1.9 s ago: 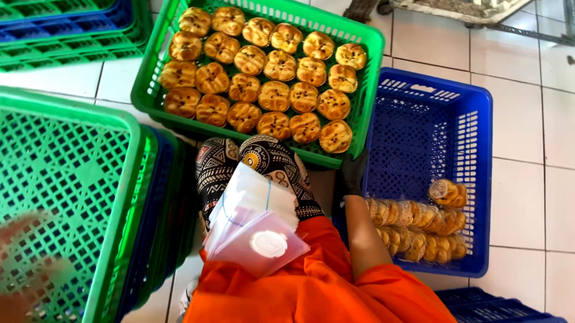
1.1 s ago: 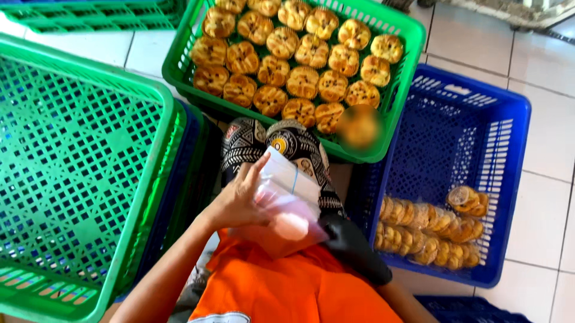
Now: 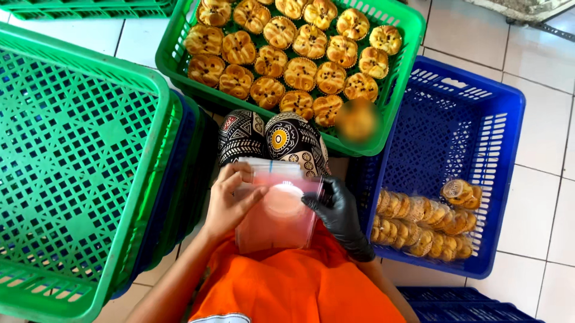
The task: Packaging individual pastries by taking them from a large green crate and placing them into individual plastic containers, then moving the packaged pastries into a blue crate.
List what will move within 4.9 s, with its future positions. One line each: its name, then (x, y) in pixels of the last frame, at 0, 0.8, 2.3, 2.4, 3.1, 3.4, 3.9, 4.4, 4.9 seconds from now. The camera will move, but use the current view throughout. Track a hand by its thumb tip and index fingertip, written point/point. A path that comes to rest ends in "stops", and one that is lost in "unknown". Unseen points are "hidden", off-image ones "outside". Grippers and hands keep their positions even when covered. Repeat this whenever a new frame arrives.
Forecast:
golden pastry in paper cup: (358, 121) (358, 121) (351, 123) (352, 121) (377, 112) (378, 100) (368, 90) (350, 93) (343, 96)
clear plastic bag with logo: (280, 197) (293, 175) (293, 72) (294, 69) (304, 71) (303, 73) (305, 74) (308, 69) (329, 78)
left hand: (268, 194)/(254, 187) (277, 174)/(284, 167) (292, 70)/(295, 73) (291, 71)/(295, 73) (297, 71)/(302, 74) (298, 71)/(303, 75) (304, 75)/(310, 77) (334, 84)/(331, 83) (347, 95)/(340, 87)
right hand: (303, 201)/(315, 178) (324, 163)/(321, 153) (351, 138)/(356, 103) (352, 133)/(356, 101) (363, 123)/(361, 109) (376, 109)/(384, 96) (349, 107)/(402, 80) (332, 108)/(369, 87) (330, 112)/(382, 74)

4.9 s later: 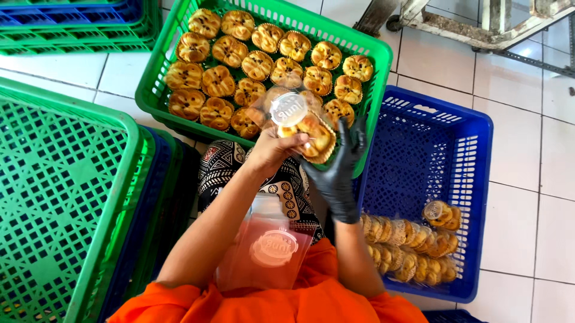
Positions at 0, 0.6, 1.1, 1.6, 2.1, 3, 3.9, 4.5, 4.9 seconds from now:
golden pastry in paper cup: (308, 136) (337, 137) (342, 155) (344, 150) stops
golden pastry in paper cup: (307, 139) (307, 139) (307, 139) (307, 139) (303, 135) (329, 129) (303, 151) (295, 158) (281, 146)
clear plastic bag with logo: (295, 118) (331, 138) (340, 153) (345, 149) stops
clear plastic bag with logo: hidden hidden (262, 219) (277, 186) (253, 116) (253, 120) (270, 137) (261, 136) (266, 134)
left hand: (313, 133)/(307, 125) (284, 182)/(279, 165) (247, 220)/(251, 207) (256, 189)/(264, 184) (263, 138)/(265, 140) (261, 138)/(271, 138) (270, 146)/(274, 150) (267, 141)/(274, 143) (283, 153)/(278, 143)
right hand: (298, 149)/(344, 116) (331, 146)/(344, 132) (342, 165)/(345, 152) (286, 198)/(289, 176) (304, 131)/(315, 116) (324, 143)/(355, 126) (305, 174)/(325, 139) (297, 173)/(313, 145) (280, 172)/(320, 136)

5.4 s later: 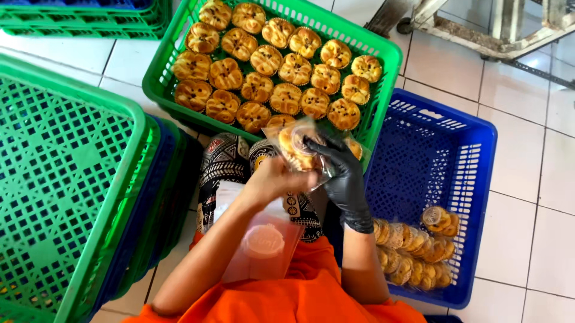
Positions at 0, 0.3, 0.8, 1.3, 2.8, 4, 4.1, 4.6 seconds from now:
golden pastry in paper cup: (299, 146) (331, 152) (320, 148) stops
golden pastry in paper cup: (279, 125) (279, 125) (279, 125) (278, 126) (275, 146) (249, 141) (247, 143) (302, 146)
clear plastic bag with logo: (299, 146) (328, 152) (319, 147) stops
clear plastic bag with logo: hidden hidden (250, 233) (250, 150) (197, 126) (238, 133) (237, 135) (298, 146)
left hand: (315, 181)/(304, 178) (243, 240)/(234, 216) (229, 200)/(238, 193) (252, 163)/(254, 169) (270, 146)/(271, 136) (288, 163)/(288, 157) (290, 164)/(291, 159) (233, 232)/(210, 218)
right hand: (303, 169)/(312, 144) (334, 163)/(334, 147) (326, 180)/(331, 144) (293, 119)/(289, 130) (285, 165)/(308, 129) (291, 166)/(298, 150) (290, 167)/(303, 146) (317, 153)/(314, 141)

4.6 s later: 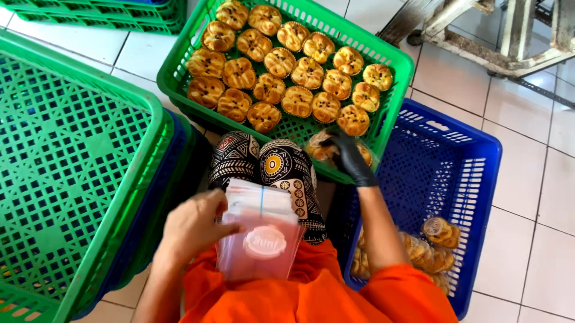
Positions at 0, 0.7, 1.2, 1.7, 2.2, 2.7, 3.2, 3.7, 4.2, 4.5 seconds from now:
golden pastry in paper cup: (264, 117) (259, 120) (322, 119) (309, 157) (309, 152) (293, 151) (302, 157) (322, 127) (298, 138) (298, 138)
clear plastic bag with logo: hidden (255, 224) (256, 141) (277, 133) (264, 121) (267, 126) (298, 147) (320, 122) (298, 136) (298, 136)
left hand: (244, 227)/(222, 212) (226, 209)/(237, 193) (221, 146)/(233, 146) (265, 149)/(273, 147) (261, 137)/(271, 134) (284, 148)/(283, 140) (302, 172)/(296, 177) (284, 207)/(287, 195) (235, 223)/(218, 211) (230, 216)/(231, 216)
right hand: (327, 155)/(325, 143) (276, 116)/(249, 103) (308, 128)/(340, 99) (299, 175)/(328, 133) (302, 163)/(334, 139) (288, 174)/(324, 141) (298, 182)/(322, 163) (318, 137)/(327, 119) (294, 118)/(288, 101) (248, 101)/(221, 89)

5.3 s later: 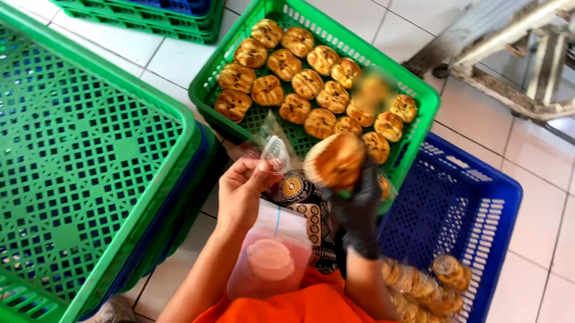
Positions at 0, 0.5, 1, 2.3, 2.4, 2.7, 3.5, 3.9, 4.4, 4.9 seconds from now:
golden pastry in paper cup: (335, 161) (344, 187) (328, 191) (299, 184) (302, 193) (304, 180) (308, 158) (310, 154) stops
golden pastry in paper cup: (233, 105) (233, 105) (233, 105) (233, 105) (233, 105) (233, 105) (233, 105) (233, 105) (231, 112) (279, 119)
clear plastic bag with logo: (275, 151) (276, 151) (282, 164) (275, 155) (280, 161) (304, 170) (306, 156) (309, 152) stops
clear plastic bag with logo: hidden hidden hidden hidden hidden hidden (254, 259) (237, 248) (202, 192) (219, 141)
left hand: (265, 163)/(266, 166) (260, 161)/(261, 171) (270, 167)/(270, 177) (295, 193)/(294, 169) (296, 197)/(295, 178) (319, 211)/(315, 199) (230, 267)/(215, 269) (192, 262)/(201, 245) (195, 224)/(206, 221) (208, 160)/(218, 159)
right hand: (321, 177)/(367, 140) (325, 192)/(373, 170) (313, 205)/(347, 173) (296, 222)/(333, 192) (301, 228)/(331, 190) (305, 208)/(330, 189) (311, 164)/(305, 146) (286, 167)/(282, 148) (249, 104)/(217, 94) (282, 130)/(284, 108)

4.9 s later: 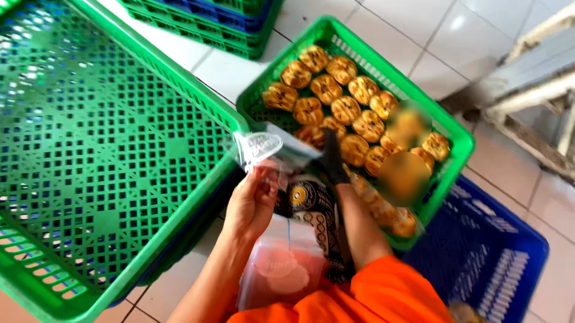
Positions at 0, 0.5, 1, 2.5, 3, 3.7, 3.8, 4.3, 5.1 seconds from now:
golden pastry in paper cup: (316, 136) (389, 191) (383, 204) (342, 164) (340, 161) (340, 161) hidden hidden hidden
golden pastry in paper cup: (403, 177) (403, 177) (403, 177) (403, 177) (403, 177) (403, 177) (403, 175) (444, 185) (379, 195)
clear plastic bag with logo: (268, 151) (327, 148) (348, 163) (338, 163) (338, 159) (338, 159) hidden hidden hidden
clear plastic bag with logo: hidden hidden hidden (294, 266) (306, 270) (359, 196) (351, 176) (354, 152) (345, 160)
left hand: (255, 168)/(264, 168) (314, 171)/(324, 170) (348, 196)/(348, 187) (296, 263)/(296, 234) (305, 237)/(311, 235) (355, 206)/(352, 208) (343, 188)/(344, 192) (350, 167)/(352, 167) (358, 181)/(357, 173)
right hand: (317, 147)/(322, 126) (373, 194)/(420, 182) (370, 214)/(403, 187) (342, 166)/(343, 156) (359, 201)/(369, 174) (397, 187)/(420, 166) (395, 183)/(428, 165) (429, 191)/(475, 189) (380, 209)/(411, 189)

